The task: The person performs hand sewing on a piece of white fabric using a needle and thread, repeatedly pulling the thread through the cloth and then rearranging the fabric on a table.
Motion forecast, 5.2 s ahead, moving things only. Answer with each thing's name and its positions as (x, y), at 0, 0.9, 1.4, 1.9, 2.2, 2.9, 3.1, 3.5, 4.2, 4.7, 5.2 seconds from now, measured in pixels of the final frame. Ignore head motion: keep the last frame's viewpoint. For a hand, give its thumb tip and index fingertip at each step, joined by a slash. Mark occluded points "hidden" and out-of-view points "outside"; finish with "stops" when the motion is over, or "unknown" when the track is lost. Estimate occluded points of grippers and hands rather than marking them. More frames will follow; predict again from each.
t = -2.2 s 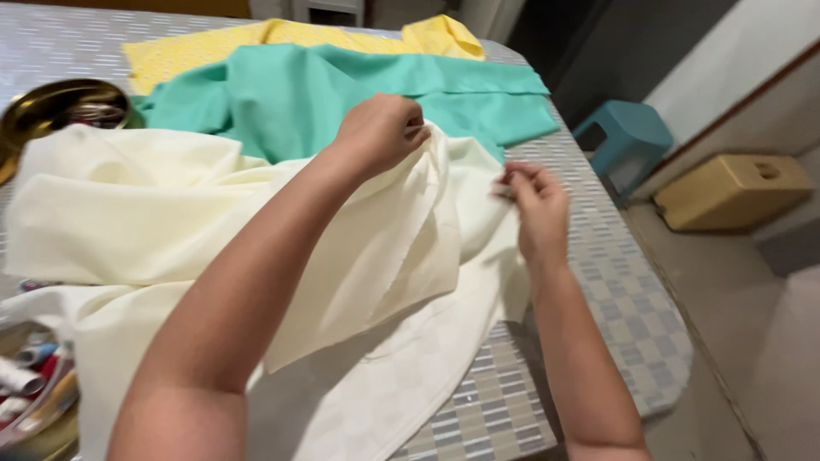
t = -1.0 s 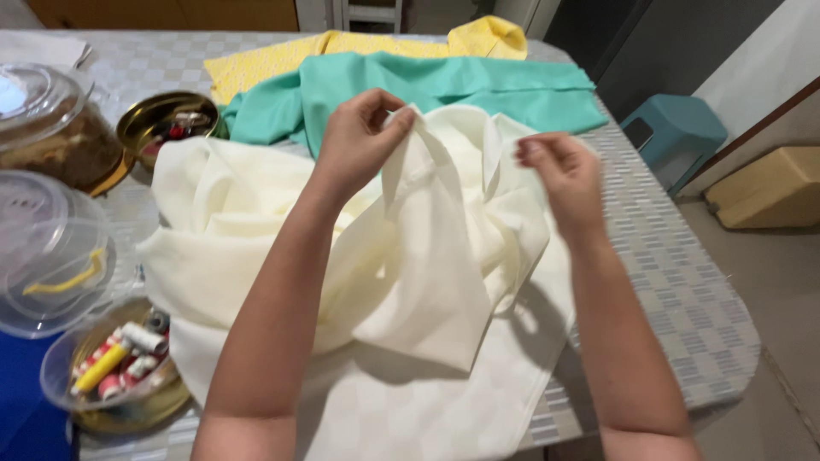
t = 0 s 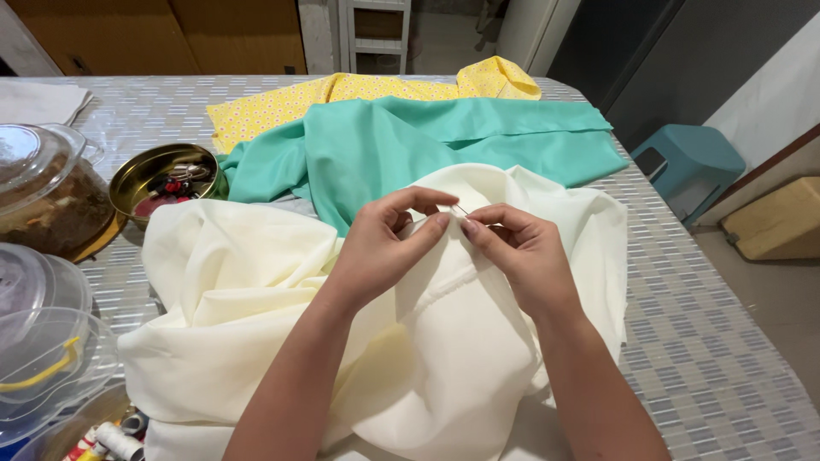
sewing needle with thread: (463, 211) (468, 199) (465, 202) (471, 233) (461, 236) (476, 229) (474, 225) (468, 214) (462, 210) stops
left hand: (445, 222)/(451, 205) (437, 216)/(443, 203) (439, 225)/(444, 207) (416, 208)/(418, 193) (413, 207)/(416, 192) (439, 234)/(444, 217) (438, 232)/(444, 210) (434, 227)/(439, 204) (433, 223)/(434, 227) (438, 217)/(443, 229) (446, 216)/(448, 219)
right hand: (472, 226)/(463, 221) (472, 226)/(464, 214) (463, 234)/(459, 214) (454, 270)/(478, 250) (459, 258)/(469, 253) (479, 248)/(478, 239) (533, 214)/(521, 198) (467, 238)/(466, 230) (454, 232)/(462, 225) stops

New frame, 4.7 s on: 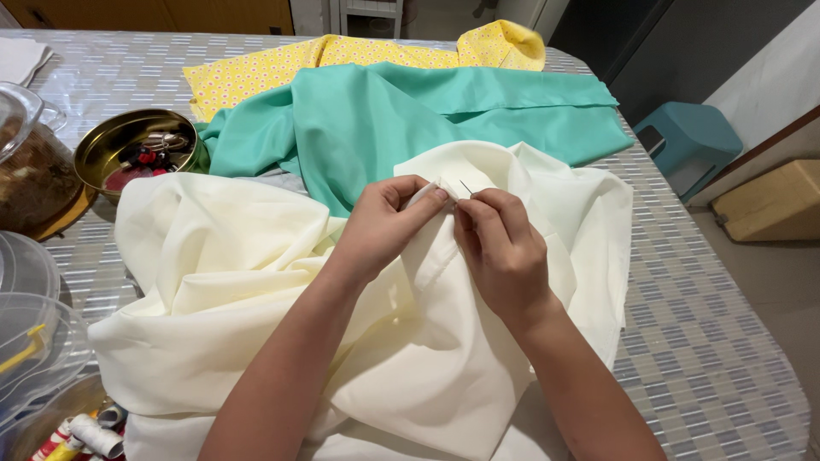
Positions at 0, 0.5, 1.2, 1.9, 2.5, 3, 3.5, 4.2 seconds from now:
white fabric: (374, 302) (378, 308) (380, 307) (391, 310) (396, 317) (356, 290) (354, 285) (366, 283)
sewing needle with thread: (466, 187) (468, 188) (484, 200) (487, 191) (499, 191) (500, 190) (498, 189) (515, 175)
left hand: (443, 192)/(447, 205) (452, 192)/(454, 195) (476, 228)/(472, 230) (485, 229)/(478, 224) (501, 236)/(468, 186) (494, 227)/(484, 218) (496, 225)/(487, 213) (514, 236)/(484, 220)
right hand: (462, 208)/(467, 204) (460, 207)/(469, 201) (497, 209)/(490, 201) (490, 205)/(487, 211) (505, 208)/(500, 207) (508, 201)/(498, 204) (503, 202)/(499, 202) (520, 192)/(513, 193)

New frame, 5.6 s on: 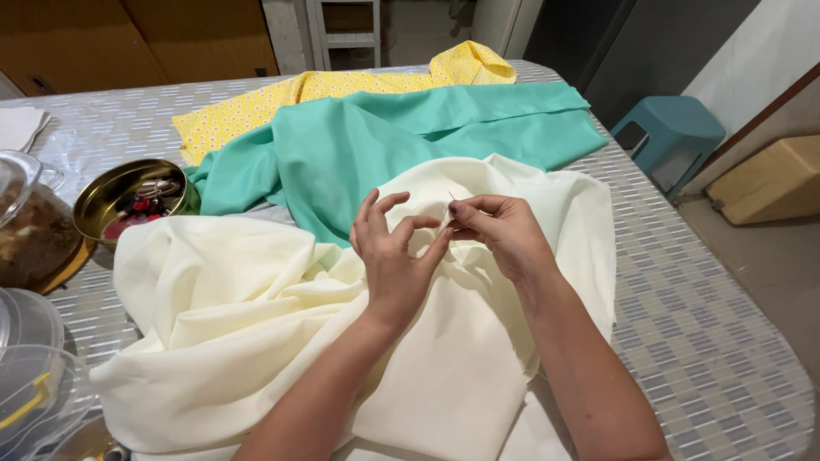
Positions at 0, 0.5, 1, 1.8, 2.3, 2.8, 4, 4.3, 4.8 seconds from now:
white fabric: (352, 307) (347, 300) (346, 298) (340, 309) (335, 309) stops
left hand: (449, 235)/(437, 228) (452, 238)/(448, 235) (453, 240)/(451, 242) (447, 233)/(440, 223) (445, 232)/(439, 229) (448, 236)/(439, 233) (449, 238)/(443, 231) (448, 237)/(441, 231) (446, 238)/(447, 229)
right hand: (458, 205)/(450, 207) (461, 211)/(455, 213) (462, 214)/(458, 214) stops

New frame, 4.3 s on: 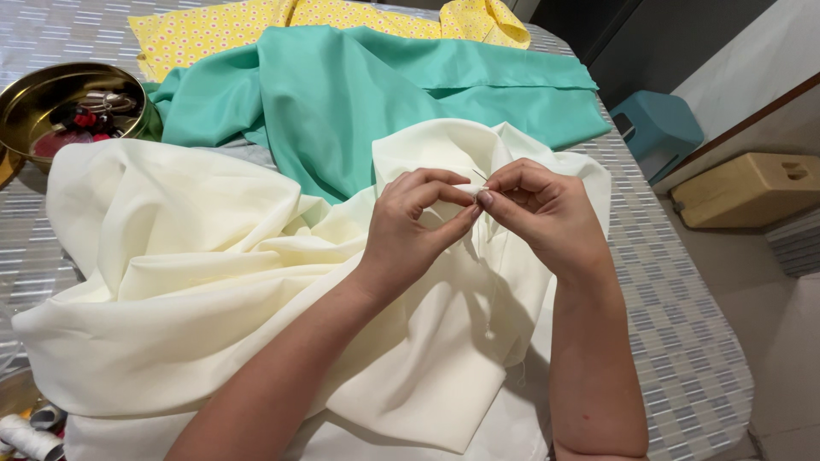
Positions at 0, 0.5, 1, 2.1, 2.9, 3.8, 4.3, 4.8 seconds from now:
sewing needle with thread: (479, 175) (487, 171) (489, 169) (489, 175) (482, 163) (478, 173) (499, 179) (473, 198)
left hand: (475, 212)/(468, 204) (474, 213)/(476, 203) (479, 216)/(463, 202) (480, 216)/(472, 208) (473, 200)/(470, 186) (470, 209)/(468, 205) (458, 191)/(458, 188) (458, 192)/(459, 183)
right hand: (487, 198)/(486, 194) (491, 194)/(489, 188) (489, 193)/(487, 189) (497, 192)/(491, 187) (486, 187)/(480, 182) (489, 191)/(483, 192) (519, 186)/(522, 164) (483, 221)/(481, 215)

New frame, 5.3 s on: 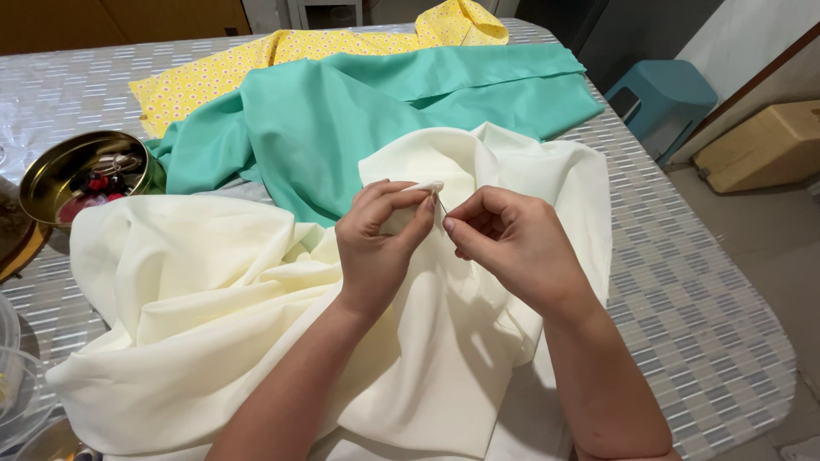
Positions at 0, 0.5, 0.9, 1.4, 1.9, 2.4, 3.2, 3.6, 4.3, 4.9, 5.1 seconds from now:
white fabric: (327, 292) (332, 292) (329, 290) (319, 292) (313, 292) (312, 288) (386, 312) (391, 310) (378, 312) stops
sewing needle with thread: (442, 206) (447, 204) (443, 194) (440, 194) (438, 191) (446, 191) (454, 197) (444, 191) (443, 192) (442, 193) (452, 191)
left hand: (431, 202)/(429, 194) (441, 214)/(439, 204) (440, 213)/(438, 203) (434, 206)/(397, 181) (431, 209)/(398, 167) (440, 221)/(413, 159) (443, 221)/(423, 167) (438, 214)/(418, 170) (430, 217)/(416, 171) stops
right hand: (449, 224)/(448, 227) (452, 215)/(452, 219) (451, 217)/(452, 221) (447, 216)/(447, 216) (444, 216)/(446, 216) (465, 194)/(449, 193) (478, 189)/(464, 190) (470, 191)/(460, 179) (590, 152)/(595, 143) (450, 222)/(449, 213) (461, 210)/(459, 204)

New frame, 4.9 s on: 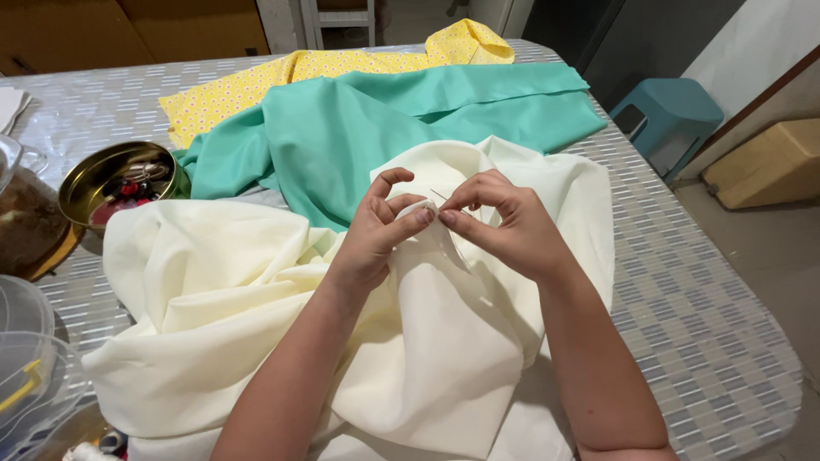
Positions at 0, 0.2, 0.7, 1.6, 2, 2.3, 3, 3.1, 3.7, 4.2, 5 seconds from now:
white fabric: (378, 310) (375, 312) (357, 313) (325, 325) (330, 325) (358, 319) (348, 318) (346, 315) (346, 321) stops
sewing needle with thread: (438, 195) (448, 194) hidden hidden hidden hidden (443, 192) (443, 195) (444, 200) (457, 207) (459, 222)
left hand: (426, 214)/(413, 176) (426, 214)/(412, 176) (413, 215)/(404, 173) (320, 173)/(318, 142) (352, 178)/(331, 143) (433, 219)/(408, 175) (436, 231)/(439, 223) (429, 223)/(435, 229) (440, 237)/(435, 235) (436, 233)/(437, 234) (444, 237)/(445, 242)
right hand: (446, 222)/(445, 214) (456, 211)/(455, 206) (589, 169)/(594, 168) (644, 201)/(646, 203) (632, 186)/(647, 192) (518, 173)/(505, 168) (453, 207)/(452, 205) (452, 213)/(452, 211) (448, 216)/(451, 216) (474, 207)/(467, 198) (467, 228)/(462, 212)

